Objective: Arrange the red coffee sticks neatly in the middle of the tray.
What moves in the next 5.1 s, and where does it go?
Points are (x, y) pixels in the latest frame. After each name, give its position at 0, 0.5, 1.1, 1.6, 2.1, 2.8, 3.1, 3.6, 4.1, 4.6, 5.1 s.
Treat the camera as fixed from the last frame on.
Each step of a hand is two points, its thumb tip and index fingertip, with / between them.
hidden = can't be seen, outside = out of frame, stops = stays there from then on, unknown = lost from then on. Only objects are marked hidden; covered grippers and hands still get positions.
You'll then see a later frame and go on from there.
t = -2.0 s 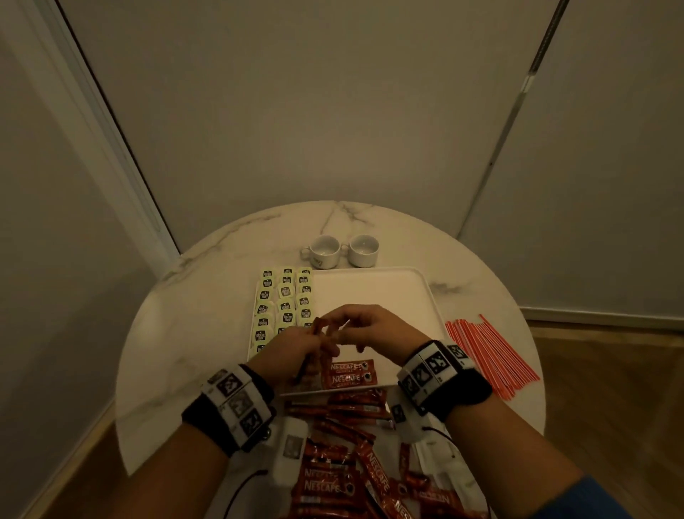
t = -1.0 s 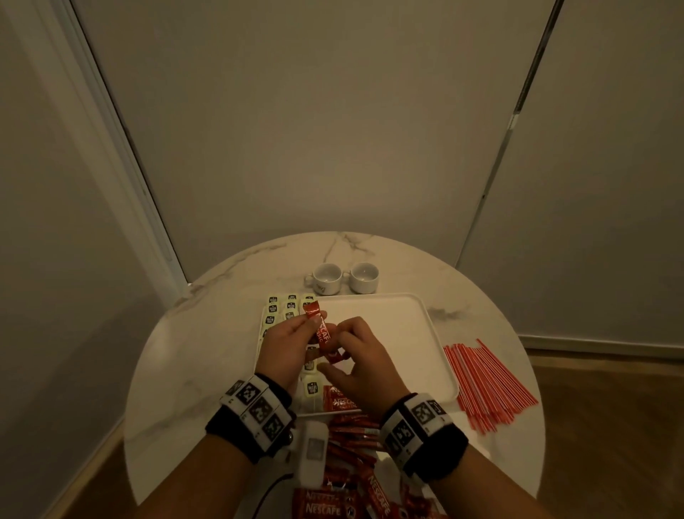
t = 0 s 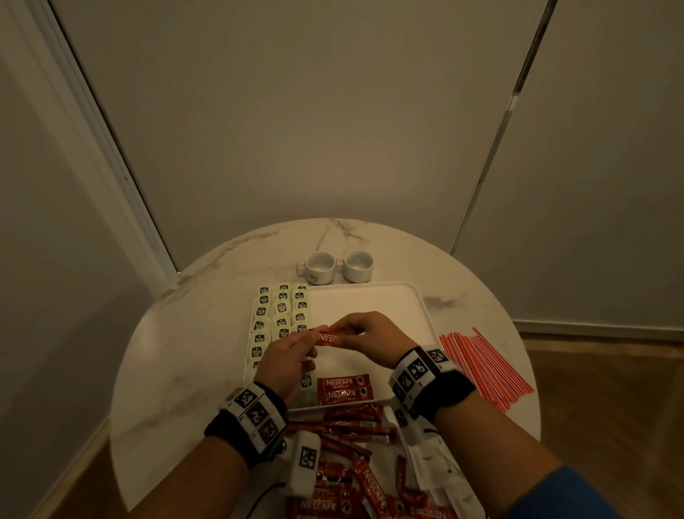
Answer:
red Nescafe coffee stick: (335, 339) (335, 365) (335, 371) stops
red Nescafe coffee stick: hidden hidden hidden hidden hidden hidden hidden hidden (338, 388) (321, 370) (315, 352)
red Nescafe coffee stick: hidden hidden hidden hidden hidden hidden hidden hidden (360, 392) (357, 358) (352, 350)
left hand: (314, 330)/(328, 329) (330, 380)/(332, 370) (342, 405)/(353, 391) (340, 408)/(350, 391) outside/(346, 462) outside/(422, 490) outside (386, 508)/(410, 486) (360, 404)/(353, 391) (310, 346)/(313, 323) (295, 328)/(300, 304)
right hand: (336, 338)/(330, 331) (346, 361)/(337, 360) (340, 367)/(328, 368) (342, 361)/(330, 360) (341, 377)/(333, 372) (363, 325)/(353, 318) (368, 342)/(359, 338) (385, 366)/(376, 362) (366, 371)/(362, 365) (337, 364)/(338, 361) (323, 358)/(327, 365)

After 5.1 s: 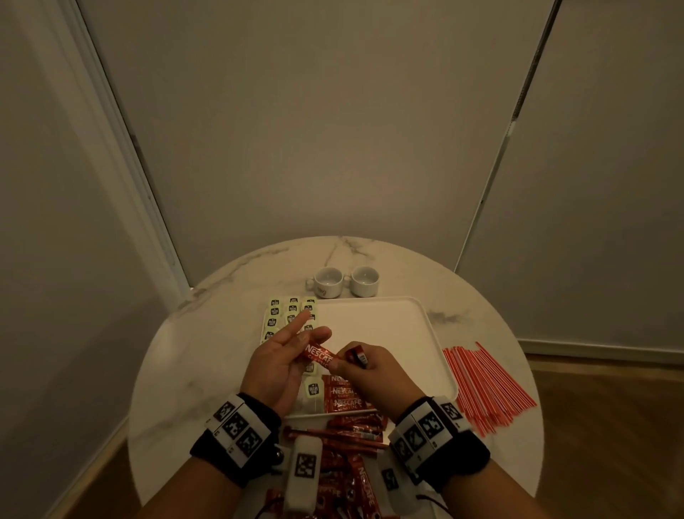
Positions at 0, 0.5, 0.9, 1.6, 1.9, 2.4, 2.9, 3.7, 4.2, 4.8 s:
red Nescafe coffee stick: (323, 356) (337, 337) (326, 354) (338, 346) (344, 346) (343, 369) stops
red Nescafe coffee stick: (357, 355) (366, 314) (350, 311) (357, 335) (353, 326) (344, 347) (342, 350) (329, 325) (322, 302) (320, 328)
left hand: (304, 333)/(310, 312) (329, 346)/(331, 340) (337, 325)/(345, 333) (332, 345)/(340, 345) (328, 349)/(323, 350) (340, 408)/(355, 390) (345, 412)/(360, 401) (333, 328)/(336, 314) (301, 305)/(307, 317) (321, 320)/(332, 331)
right hand: (330, 362)/(334, 368) (350, 320)/(347, 329) (339, 314)/(335, 326) (338, 343)/(334, 335) (349, 342)/(343, 343) (351, 355)/(341, 358) (350, 359)/(338, 363) (331, 349)/(329, 331) (337, 306)/(326, 291) (330, 309)/(328, 301)

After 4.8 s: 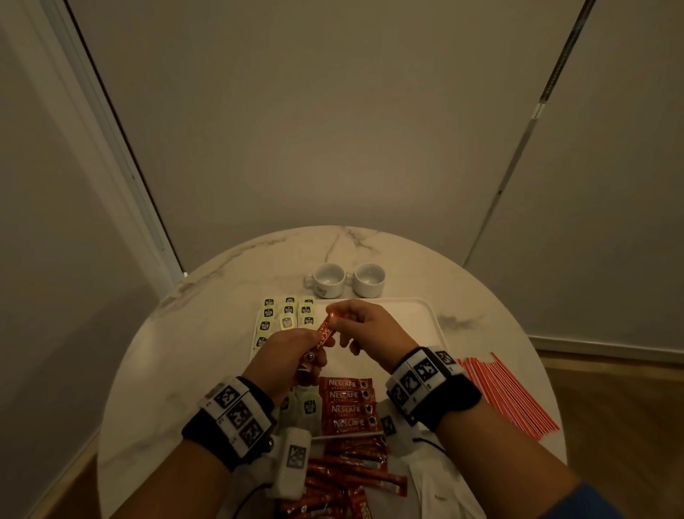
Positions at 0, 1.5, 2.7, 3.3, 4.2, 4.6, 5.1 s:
red Nescafe coffee stick: (318, 342) (342, 370) stops
red Nescafe coffee stick: hidden hidden hidden hidden (339, 364) (341, 357) (336, 342)
red Nescafe coffee stick: hidden hidden hidden hidden (311, 357) (314, 345) (299, 324)
left hand: (320, 333)/(332, 347) (341, 435)/(347, 425) outside/(338, 460) (324, 484)/(338, 444) (332, 376)/(333, 387) (335, 361)/(332, 364) (317, 341)/(317, 343)
right hand: (331, 320)/(328, 310) (346, 365)/(342, 363) (338, 435)/(338, 430) (338, 428)/(331, 428) (342, 372)/(335, 351) (341, 340)/(351, 346) (345, 336)/(340, 328)

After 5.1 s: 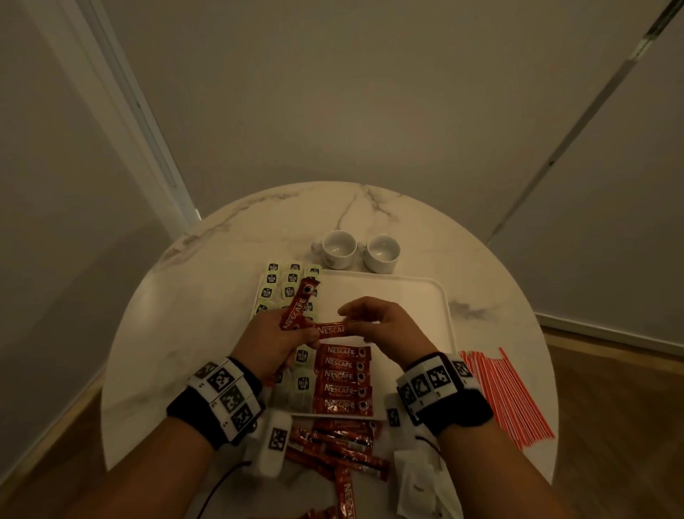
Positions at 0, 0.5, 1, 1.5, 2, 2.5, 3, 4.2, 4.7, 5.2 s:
red Nescafe coffee stick: (298, 307) (271, 309) (264, 308) (294, 312) (326, 323) (340, 320) (336, 321) (342, 323) (341, 326) (345, 316)
red Nescafe coffee stick: hidden hidden hidden hidden hidden (327, 309) (301, 302) (326, 324) (333, 344) (333, 318)
left hand: (315, 327)/(315, 329) (284, 324)/(288, 318) (277, 321)/(284, 316) (305, 326)/(312, 325) (334, 349)/(333, 349) (325, 310)/(332, 328) (318, 320)/(315, 326) (329, 332)/(329, 344) (343, 353)/(340, 332) (347, 332)/(344, 334)
right hand: (346, 324)/(341, 316) (347, 332)/(342, 330) (344, 336)/(339, 332) (337, 299)/(334, 302) (331, 313)/(332, 310) (349, 312)/(340, 291) (349, 311)/(344, 307) (346, 320)/(341, 318) (345, 324)/(337, 322) (342, 289)/(337, 296)

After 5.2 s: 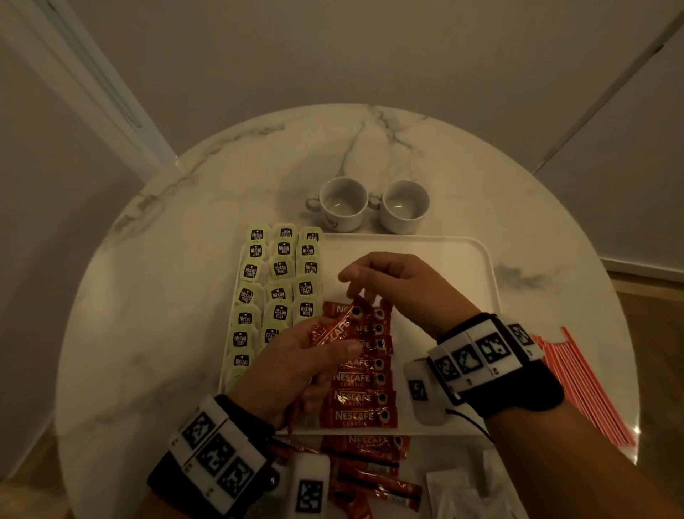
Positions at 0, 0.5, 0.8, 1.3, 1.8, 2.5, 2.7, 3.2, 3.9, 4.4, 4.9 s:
red Nescafe coffee stick: (337, 329) (350, 284) (339, 289) (354, 284) (351, 293) (351, 297) stops
red Nescafe coffee stick: hidden (265, 337) (281, 318) (285, 339) (285, 333) (291, 347) (293, 331) (296, 318) (340, 254) (330, 263) (349, 276)
red Nescafe coffee stick: hidden hidden hidden hidden hidden hidden hidden hidden (278, 295) (301, 307) (302, 324)
left hand: (359, 344)/(355, 335) (300, 293)/(300, 298) (309, 285)/(315, 291) (304, 290)/(309, 297) (311, 298)/(314, 304) (315, 307)/(322, 310) (296, 285)/(309, 285) (287, 271)/(289, 252) (319, 283)/(323, 284) (343, 300)/(337, 300) (328, 316)/(336, 314)
right hand: (349, 273)/(342, 280) (376, 278)/(376, 273) (378, 281)/(365, 277) (369, 281)/(360, 276) (363, 284)/(350, 285) (351, 291)/(350, 278) (358, 264)/(358, 262) (310, 326)/(313, 303) (340, 271)/(342, 265) (334, 264)/(324, 249) (356, 269)/(339, 270)

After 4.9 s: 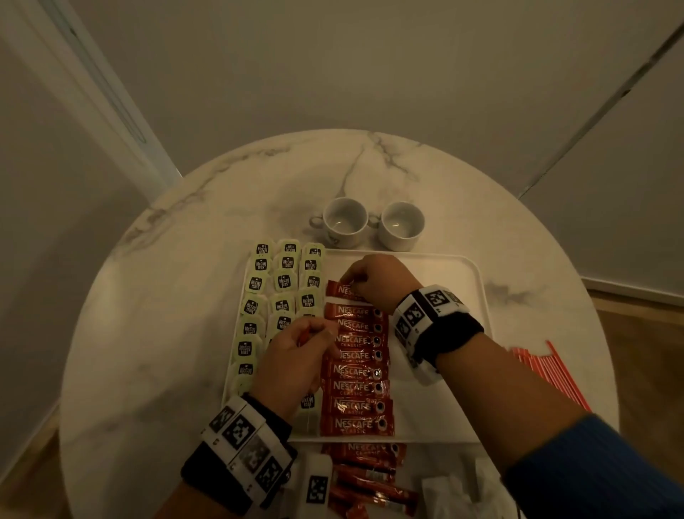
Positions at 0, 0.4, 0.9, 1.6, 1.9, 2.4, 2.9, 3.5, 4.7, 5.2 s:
red Nescafe coffee stick: (307, 335) (325, 342) (346, 351) (324, 329) (324, 306) (329, 286) (340, 283) (337, 273) (353, 279) (356, 284)
left hand: (331, 327)/(339, 326) (350, 334)/(360, 321) (370, 348)/(379, 327) (332, 291)/(354, 284) (302, 261)/(335, 248) (327, 269)/(345, 262) (316, 281)/(328, 283) (304, 278)/(320, 281) (299, 301)/(317, 293) (356, 451)/(359, 437)
right hand: (357, 283)/(340, 285) (354, 282)/(337, 287) (349, 301)/(335, 284) (357, 260)/(354, 263) (334, 317)/(326, 306) (351, 286)/(345, 280) (365, 296)/(346, 253) (382, 258)/(365, 257) (364, 274)/(352, 273) (367, 327)/(361, 324)

